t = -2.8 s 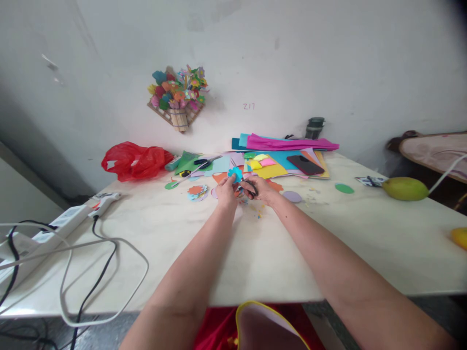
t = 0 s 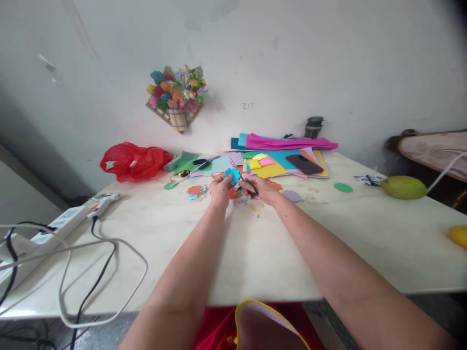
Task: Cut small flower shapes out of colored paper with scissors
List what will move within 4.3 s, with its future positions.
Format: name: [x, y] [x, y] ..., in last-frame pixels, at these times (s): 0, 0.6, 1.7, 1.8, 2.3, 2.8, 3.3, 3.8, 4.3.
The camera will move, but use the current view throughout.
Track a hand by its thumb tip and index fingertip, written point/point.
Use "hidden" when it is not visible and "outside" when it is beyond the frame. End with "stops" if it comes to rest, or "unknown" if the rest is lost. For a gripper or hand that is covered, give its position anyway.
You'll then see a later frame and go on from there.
blue paper flower: [232, 176] [233, 176] [233, 176] [233, 176] [231, 177] [230, 178] [230, 179] [241, 189] [243, 191]
black-handled scissors: [244, 182] [244, 182] [244, 182] [244, 182] [244, 182] [244, 182] [245, 180] [251, 174] [250, 174]
left hand: [236, 171]/[230, 177] [236, 171]/[230, 177] [237, 171]/[230, 178] [237, 171]/[230, 178] [234, 172]/[229, 177] [234, 174]/[227, 178] [234, 176]/[228, 179] [247, 188]/[240, 189] [248, 192]/[242, 191]
right hand: [235, 184]/[242, 187] [235, 182]/[243, 188] [234, 181]/[243, 187] [234, 182]/[243, 188] [235, 184]/[244, 189] [235, 185]/[243, 189] [236, 184]/[245, 187] [241, 183]/[246, 177] [244, 185]/[246, 178]

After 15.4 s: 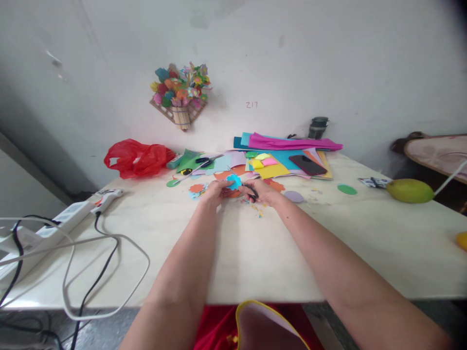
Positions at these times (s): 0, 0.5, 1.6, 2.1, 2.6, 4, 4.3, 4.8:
blue paper flower: [233, 182] [232, 182] [231, 181] [236, 184] [239, 186] [240, 185] [238, 182] [225, 174]
black-handled scissors: [246, 187] [246, 187] [247, 185] [254, 174] [253, 173] [251, 173] [252, 173] [248, 182]
left hand: [235, 182]/[231, 181] [234, 181]/[231, 181] [234, 181]/[229, 181] [239, 185]/[233, 186] [242, 187]/[236, 188] [243, 186]/[236, 187] [241, 182]/[233, 186] [228, 172]/[219, 179]
right hand: [232, 192]/[242, 192] [233, 192]/[243, 191] [234, 189]/[246, 191] [242, 181]/[249, 178] [246, 183]/[248, 176] [244, 184]/[248, 177] [240, 181]/[248, 176] [236, 181]/[245, 188]

